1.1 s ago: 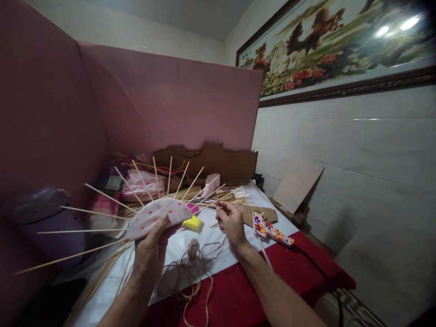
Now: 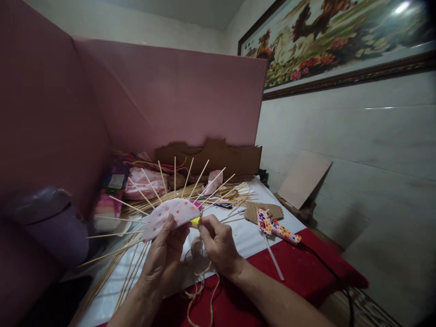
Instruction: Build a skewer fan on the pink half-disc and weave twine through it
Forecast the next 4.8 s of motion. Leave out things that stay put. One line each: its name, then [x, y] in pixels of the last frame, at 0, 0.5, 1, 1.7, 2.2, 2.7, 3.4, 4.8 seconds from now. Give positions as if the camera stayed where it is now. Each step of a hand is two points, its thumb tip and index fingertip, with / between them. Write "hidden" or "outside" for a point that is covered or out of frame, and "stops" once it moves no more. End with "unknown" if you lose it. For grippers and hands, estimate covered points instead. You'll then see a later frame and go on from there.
pink polka-dot half-disc with skewers: [169, 217] [173, 217] [176, 217] [176, 216] [175, 216] [176, 216] [180, 218] [180, 220]
beige twine: [199, 266] [200, 265] [200, 263] [200, 263] [200, 260] [201, 259] [207, 258] [206, 260]
left hand: [175, 217]/[177, 214] [177, 220]/[179, 212] [180, 221]/[181, 211] [178, 221]/[179, 211] [179, 221]/[180, 213] [177, 223]/[179, 213] [183, 224]/[187, 211] [183, 222]/[191, 211]
right hand: [200, 226]/[199, 232] [203, 216]/[206, 212] [207, 213]/[205, 214] [204, 217]/[206, 215] [206, 214]/[208, 218] [208, 218]/[209, 223] [207, 220]/[208, 225] [197, 220]/[199, 225]

